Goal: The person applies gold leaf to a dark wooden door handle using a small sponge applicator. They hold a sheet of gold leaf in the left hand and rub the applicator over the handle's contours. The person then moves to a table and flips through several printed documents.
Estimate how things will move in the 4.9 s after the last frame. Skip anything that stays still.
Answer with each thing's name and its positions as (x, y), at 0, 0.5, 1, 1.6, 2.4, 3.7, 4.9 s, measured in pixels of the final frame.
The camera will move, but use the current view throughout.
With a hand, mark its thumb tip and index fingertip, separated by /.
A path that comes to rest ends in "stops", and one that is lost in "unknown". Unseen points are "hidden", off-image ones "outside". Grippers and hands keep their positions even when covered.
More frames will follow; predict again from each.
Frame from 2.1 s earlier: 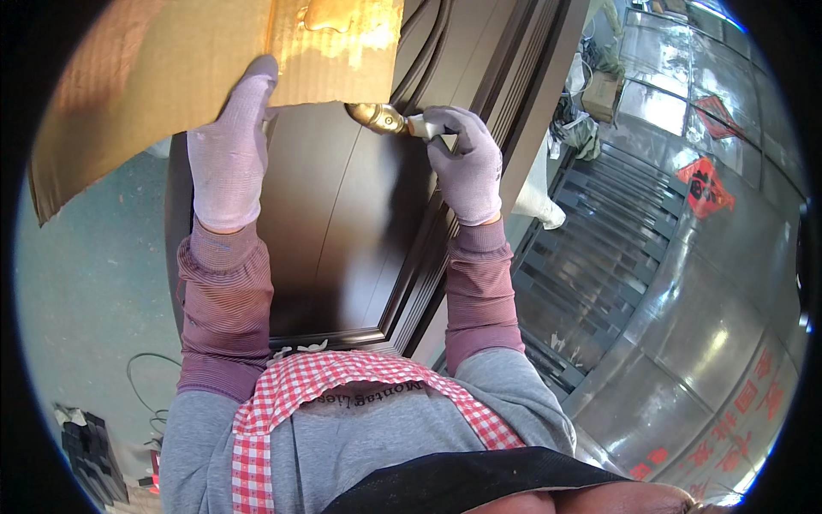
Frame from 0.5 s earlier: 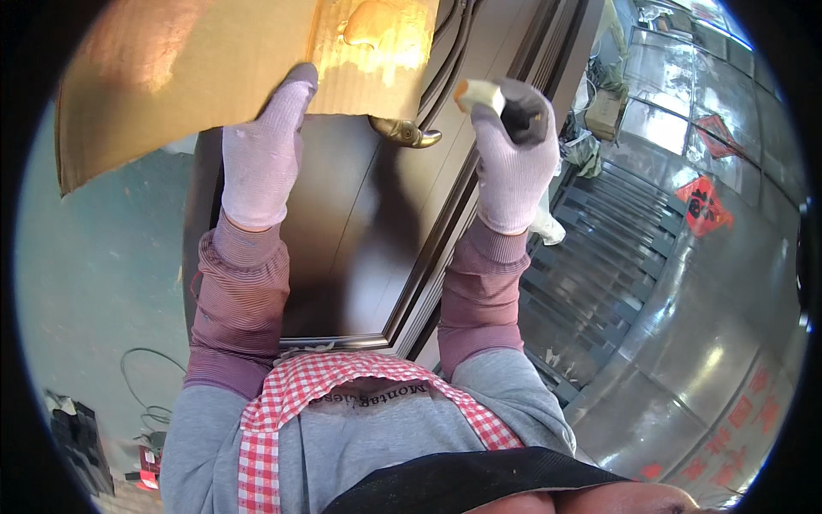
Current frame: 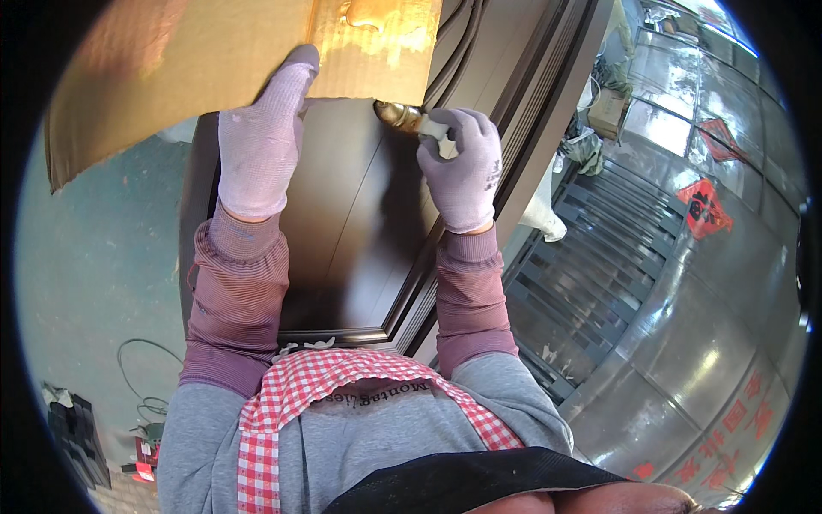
cardboard sheet with gold paint: (238, 45) (234, 49) (226, 51) (222, 56) (344, 41) (347, 37) (237, 62)
small white sponge applicator: (433, 127) (423, 125) (397, 114) (392, 120) (414, 125) (413, 109) (426, 138)
left hand: (287, 93)/(311, 57) (282, 93)/(305, 60) (274, 88)/(298, 53) (275, 90)/(292, 59) (305, 48)/(309, 42) (311, 60)/(309, 54) (310, 61)/(310, 54)
right hand: (425, 140)/(433, 117) (421, 137)/(426, 109) (403, 126)/(409, 97) (398, 136)/(391, 110) (415, 137)/(406, 112) (413, 119)/(417, 97) (419, 144)/(428, 125)

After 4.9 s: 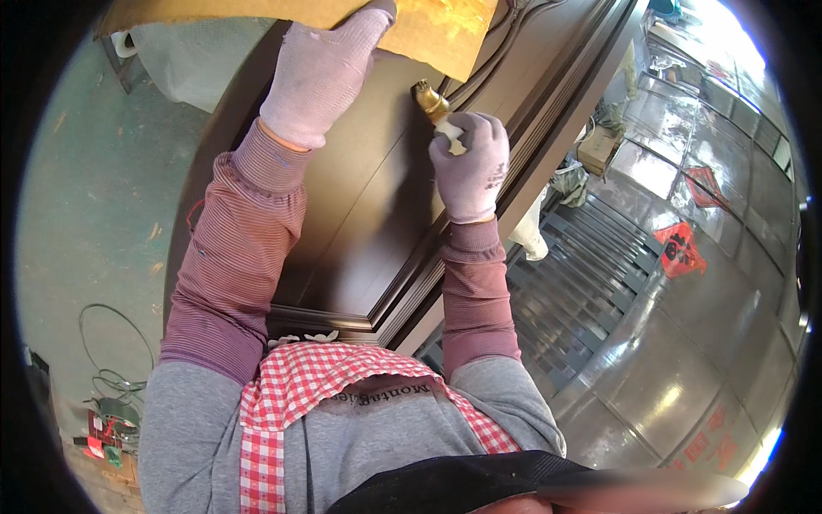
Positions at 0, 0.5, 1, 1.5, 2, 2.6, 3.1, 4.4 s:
cardboard sheet with gold paint: (302, 9) (301, 10) outside outside outside outside stops
small white sponge applicator: (448, 130) (458, 136) (452, 130) (498, 37) (526, 96) (453, 108) (460, 109) (483, 127)
left hand: (372, 29)/(372, 22) (372, 30)/(374, 13) (348, 35)/(375, 14) (374, 47)/(382, 29) (365, 45)/(385, 28) (355, 44)/(374, 25) stops
right hand: (439, 136)/(453, 117) (445, 143)/(459, 127) (448, 139)/(459, 123) (487, 47)/(512, 29) (515, 105)/(534, 93) (452, 120)/(460, 101) (453, 119)/(462, 100) (467, 135)/(480, 117)

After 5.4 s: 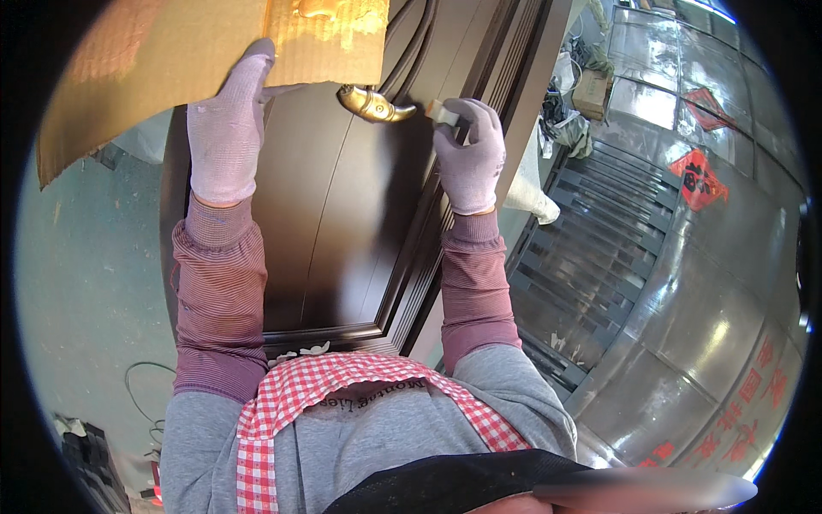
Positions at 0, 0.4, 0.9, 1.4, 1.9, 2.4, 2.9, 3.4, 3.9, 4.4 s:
cardboard sheet with gold paint: (212, 45) (211, 34) (210, 22) (215, 24) (216, 24) (201, 39) stops
small white sponge applicator: (442, 113) (420, 113) (430, 93) (400, 10) (387, 10) outside outside stops
left hand: (252, 78)/(263, 48) (254, 77)/(260, 51) (262, 61)/(251, 46) (269, 76)/(267, 57) (272, 64)/(268, 52) (255, 71)/(250, 59) (240, 95)/(246, 69) (246, 95)/(250, 66) (248, 95)/(248, 64) (249, 97)/(255, 67)
right hand: (437, 127)/(444, 105) (428, 123)/(429, 101) (428, 105)/(439, 80) (403, 25)/outside (385, 29)/outside outside outside stops

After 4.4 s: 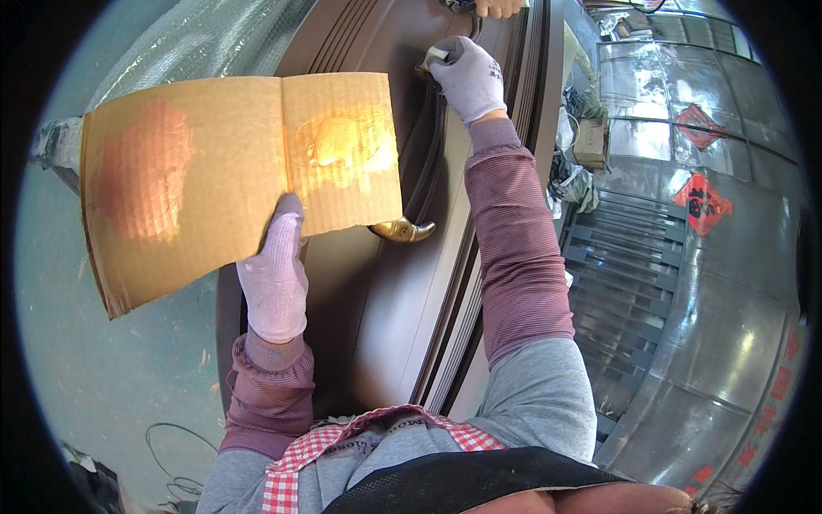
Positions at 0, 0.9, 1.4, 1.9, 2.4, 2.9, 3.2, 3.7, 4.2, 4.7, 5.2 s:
small white sponge applicator: (435, 58) (438, 69) (434, 71) (438, 74) (437, 76) (447, 70) (441, 79) (463, 104) (461, 133) (457, 151) (452, 155)
right hand: (427, 62)/(437, 50) (435, 70)/(442, 60) (428, 75)/(436, 61) (433, 80)/(441, 63) (439, 79)/(446, 64) (448, 75)/(453, 63) (444, 83)/(448, 69) (481, 110)/(464, 89) (467, 153)/(469, 119) (447, 164)/(463, 131) (449, 173)/(456, 132)

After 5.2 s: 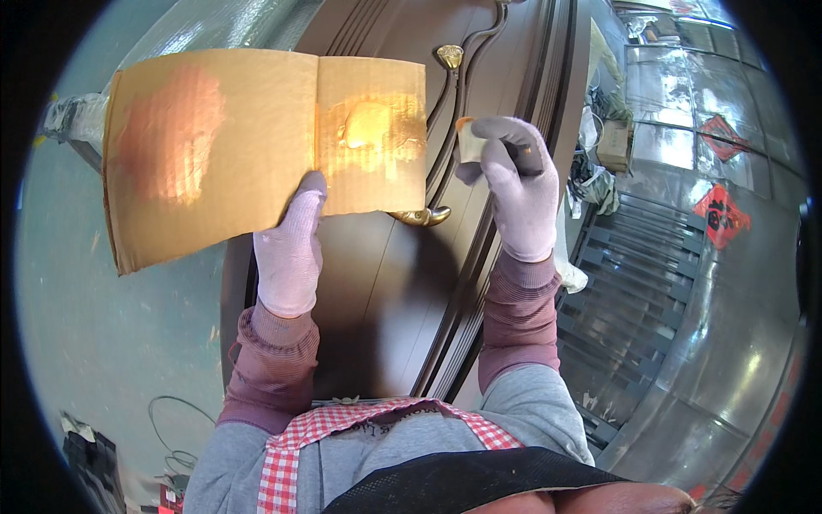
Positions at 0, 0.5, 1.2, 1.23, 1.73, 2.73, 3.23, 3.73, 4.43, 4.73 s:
small white sponge applicator: (471, 139) (418, 140) (420, 156) (421, 158) (465, 76) (456, 97) (447, 110) (442, 123) (471, 123) (427, 123)
left hand: (309, 202)/(312, 180) (320, 203)/(324, 182) (320, 205)/(320, 181) (319, 202)/(320, 178) (304, 204)/(305, 176) (305, 205)/(313, 179) (306, 196)/(305, 172) (291, 205)/(303, 175) (301, 207)/(309, 178) (308, 205)/(319, 176)
right hand: (468, 156)/(476, 117) (416, 160)/(424, 116) (430, 171)/(427, 136) (435, 170)/(435, 135) (465, 84)/(473, 67) (457, 102)/(462, 88) (453, 113)/(457, 96) (448, 130)/(450, 109) (466, 136)/(476, 115) (431, 141)/(435, 104)

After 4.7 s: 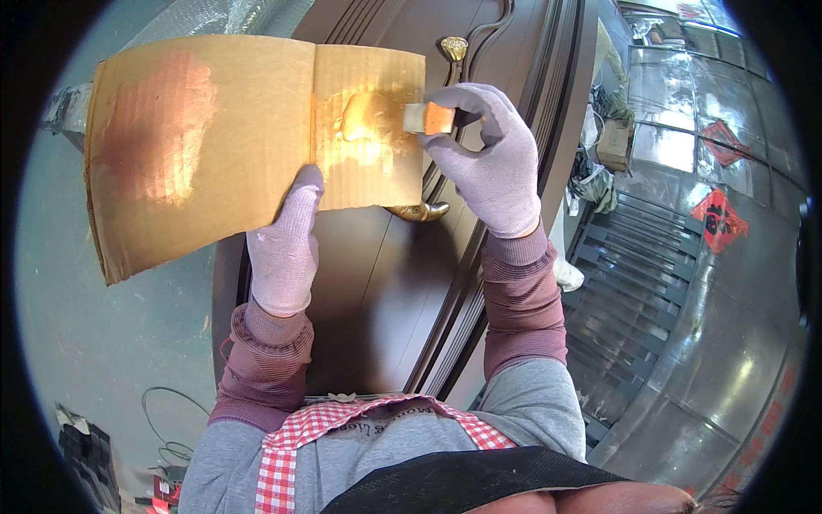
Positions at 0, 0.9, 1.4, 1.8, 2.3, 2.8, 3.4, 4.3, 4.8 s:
small white sponge applicator: (428, 118) (463, 91) (461, 95) (441, 124) (435, 136) (429, 146) (422, 175) (425, 175) (432, 179)
left hand: (301, 201)/(313, 172) (283, 207)/(297, 174) (288, 211)/(302, 174) (288, 208)/(300, 173) (268, 205)/(283, 172) (265, 203)/(279, 171) (280, 200)/(290, 168) (278, 199)/(290, 167) (267, 202)/(280, 169)
right hand: (432, 137)/(437, 98) (462, 97)/(470, 82) (457, 104)/(466, 86) (446, 132)/(450, 111) (437, 148)/(442, 125) (434, 156)/(435, 134) (429, 182)/(428, 159) (428, 188)/(425, 169) (435, 192)/(433, 172)

